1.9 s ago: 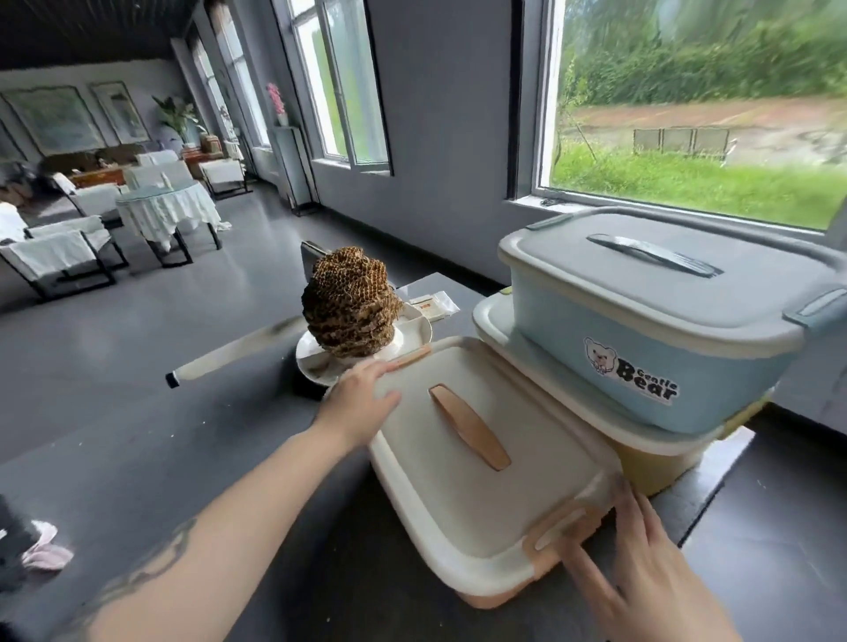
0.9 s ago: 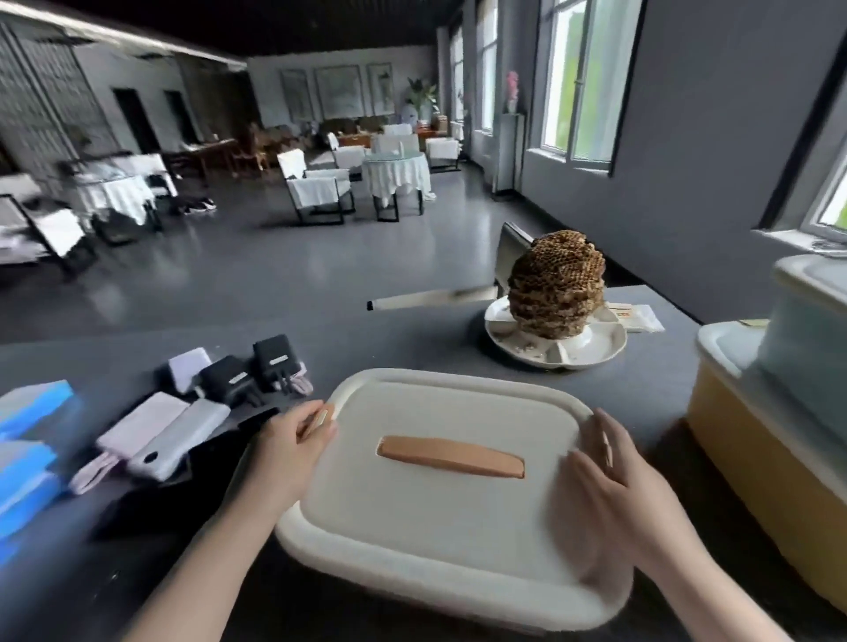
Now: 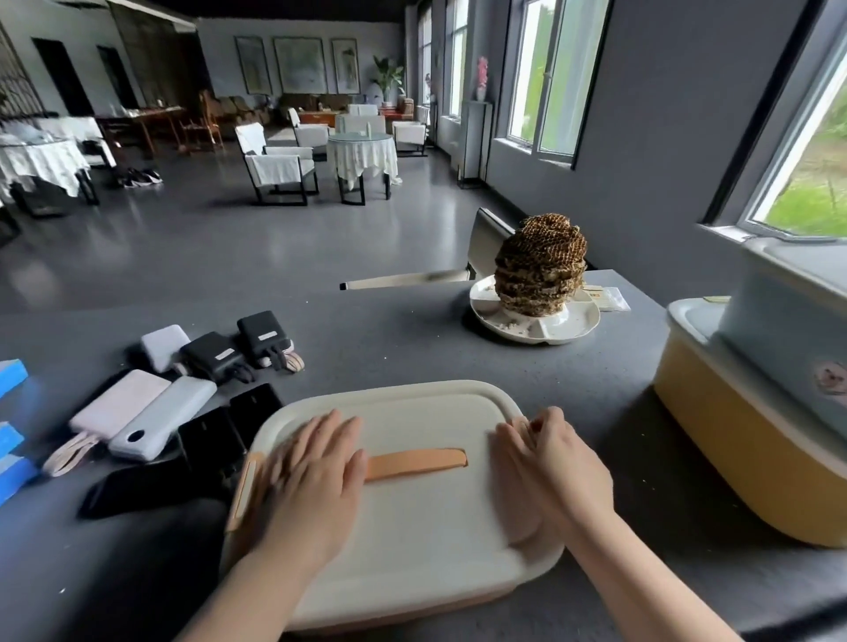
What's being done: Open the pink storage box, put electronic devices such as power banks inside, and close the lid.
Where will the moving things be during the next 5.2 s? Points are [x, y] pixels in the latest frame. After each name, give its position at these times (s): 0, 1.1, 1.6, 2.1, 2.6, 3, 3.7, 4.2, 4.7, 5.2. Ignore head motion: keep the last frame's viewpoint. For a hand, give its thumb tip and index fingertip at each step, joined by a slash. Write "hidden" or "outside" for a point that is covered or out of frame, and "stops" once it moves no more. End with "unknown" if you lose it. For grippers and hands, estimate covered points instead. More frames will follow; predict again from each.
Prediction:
pink-orange storage box: [404, 523] [388, 544] [388, 544] [388, 544] [436, 557] [422, 537] stops
white lid with pink handle: [404, 483] [403, 483] [403, 483] [401, 488] [440, 466] [443, 484] [441, 479] [441, 479] [441, 479] [400, 469]
left hand: [354, 444]/[353, 405] [268, 479]/[244, 460] [236, 466]/[243, 474] [306, 499]/[277, 454] [328, 432]/[298, 397] [330, 447]/[321, 407] [319, 451]/[319, 412] [320, 453]/[319, 416] [316, 454]/[288, 416] [283, 454]/[282, 422]
right hand: [505, 419]/[533, 435] [356, 486]/[351, 454] [363, 485]/[359, 456] [393, 490]/[383, 459] [414, 394]/[417, 379] [433, 453]/[424, 428] [380, 472]/[436, 471] [392, 442]/[438, 454] [435, 422]/[461, 397] [505, 467]/[536, 437]

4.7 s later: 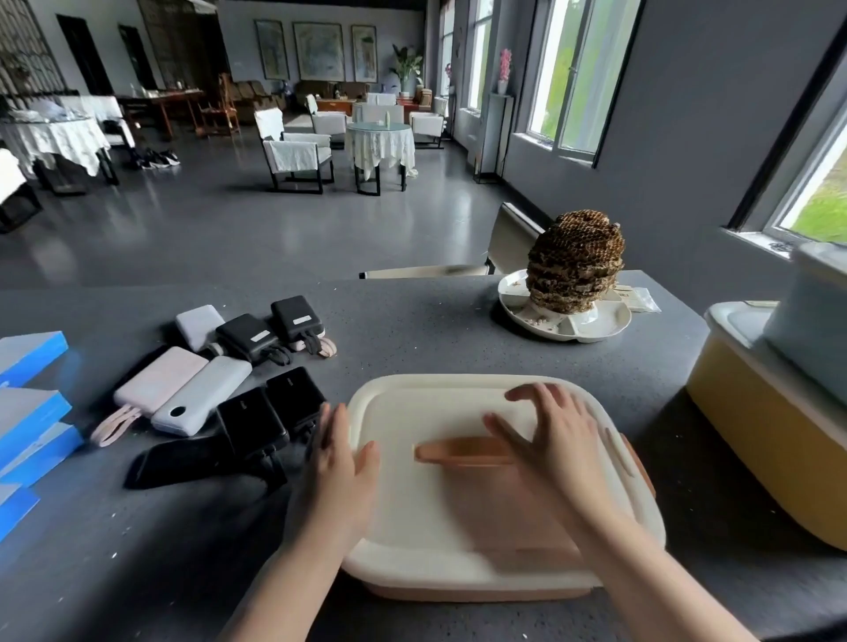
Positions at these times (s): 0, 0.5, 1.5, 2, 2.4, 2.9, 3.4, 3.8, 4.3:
pink-orange storage box: [490, 516] [490, 516] [490, 516] [490, 516] [463, 472] [387, 484] [358, 481] [359, 470] [359, 470]
white lid with pink handle: [490, 466] [448, 457] [711, 540] [670, 509] [570, 433] stops
left hand: [366, 437]/[338, 398] [332, 435]/[330, 404] [683, 488]/[678, 444] [681, 544]/[676, 490] [398, 387]/[378, 350] [231, 463]/[232, 418] [244, 430]/[221, 392] [220, 386]/[214, 373] [253, 429]/[241, 391]
right hand: [486, 412]/[511, 389] [555, 460]/[584, 433] outside [720, 605]/[824, 637] [567, 458]/[583, 420] [468, 440]/[502, 395] [439, 451]/[481, 395] [391, 368]/[397, 343] [289, 393]/[268, 381]

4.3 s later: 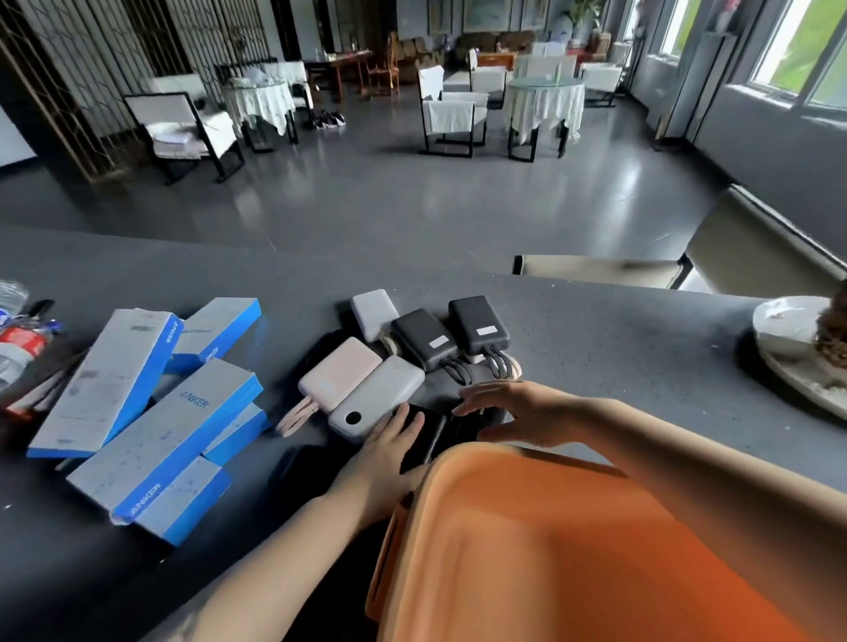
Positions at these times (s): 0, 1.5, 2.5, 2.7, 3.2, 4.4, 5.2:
glossy black power bank: [479, 424] [566, 389] [543, 572] [542, 569] [557, 604] stops
glossy black power bank: [421, 434] [448, 402] [457, 396] [487, 422] [599, 531] [570, 570] [567, 550]
left hand: [430, 460]/[417, 407] [467, 437]/[453, 375] [474, 443]/[484, 359] [499, 475]/[518, 386] [616, 594]/[674, 516] [598, 625]/[640, 583] [650, 604]/[656, 559]
right hand: [479, 433]/[453, 407] [541, 424]/[530, 352] [511, 619]/[502, 505] [510, 612]/[500, 502] [745, 513]/[731, 461] [710, 530]/[710, 467] [712, 535]/[710, 471]

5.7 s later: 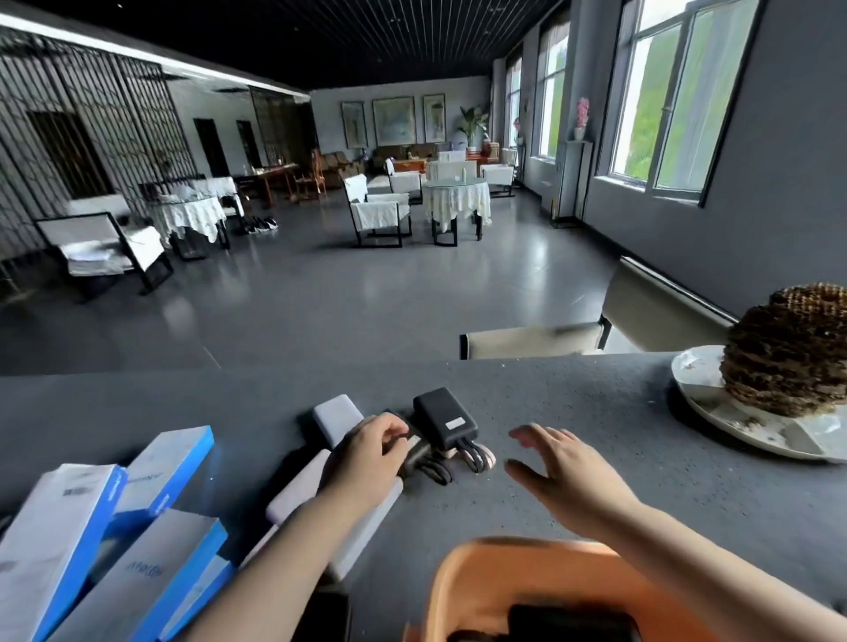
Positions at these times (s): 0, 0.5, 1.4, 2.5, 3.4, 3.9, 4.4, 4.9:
black power bank with white label: [404, 447] [405, 440] [404, 431] [535, 572] [552, 600] outside outside outside
black power bank with white label: [445, 416] [437, 408] [476, 401] outside outside outside outside hidden
left hand: [402, 438]/[406, 433] [405, 460]/[412, 417] [426, 461]/[411, 417] outside/[525, 539] outside/[547, 559] outside outside [623, 584]/[625, 527]
right hand: [503, 455]/[508, 426] [427, 415]/[452, 385] [462, 411]/[477, 389] outside/[732, 617] outside/[747, 622] outside outside [746, 633]/[742, 571]

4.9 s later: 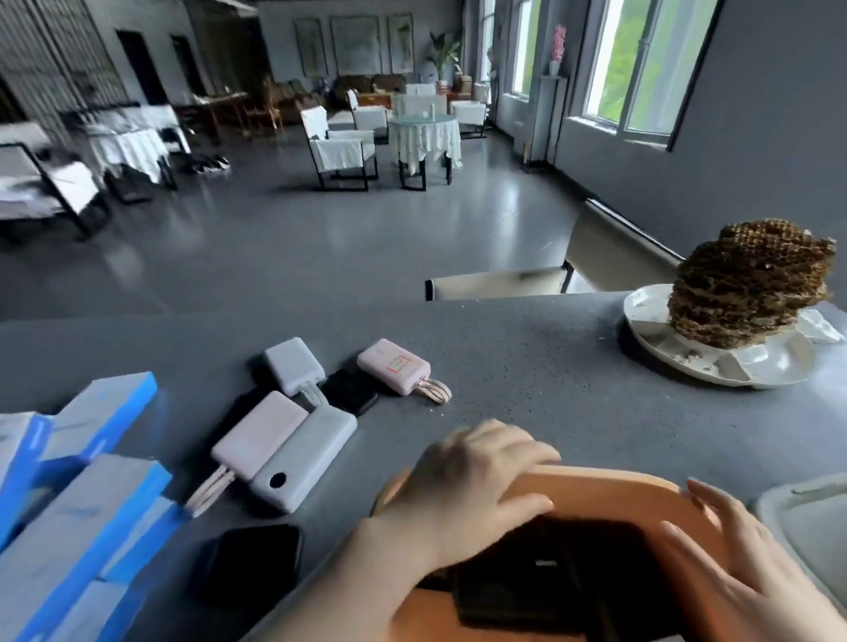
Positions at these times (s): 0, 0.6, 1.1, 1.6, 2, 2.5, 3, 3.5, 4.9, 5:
small pink power bank: [393, 365] [393, 365] [379, 361] [418, 399] [436, 402] [424, 403] [448, 369] outside hidden hidden
large pale pink power bank: [259, 433] [259, 433] [275, 425] [271, 435] [269, 437] [267, 436] [275, 382] [389, 490] outside outside
left hand: [554, 500]/[561, 449] [269, 437]/[257, 410] [300, 417]/[283, 383] [296, 424]/[262, 398] [295, 421]/[260, 400] [294, 423]/[261, 399] [295, 371]/[265, 335] [418, 502]/[388, 418] outside/[602, 639] outside
right hand: [662, 535]/[666, 484] [380, 379]/[390, 355] [370, 375]/[379, 342] [396, 386]/[419, 353] [422, 375]/[448, 351] [407, 435]/[403, 372] [413, 389]/[430, 345] outside/[463, 590] [675, 564]/[677, 512] [676, 563]/[677, 515]

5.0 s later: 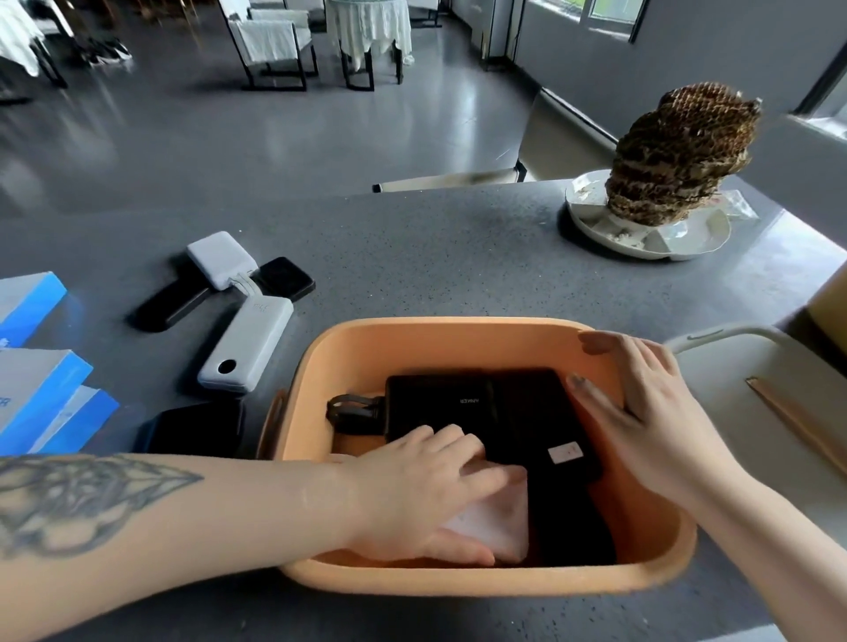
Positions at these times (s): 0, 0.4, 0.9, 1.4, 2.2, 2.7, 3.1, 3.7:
large pale pink power bank: [476, 510] [481, 499] hidden hidden hidden hidden hidden [398, 487]
long light grey power bank: [246, 342] [246, 342] [246, 342] [246, 342] [246, 333] [247, 334] [256, 329] [262, 269]
small white power bank with strap: [222, 259] [222, 259] [222, 259] [222, 259] [212, 255] [214, 229] [276, 222] [409, 365]

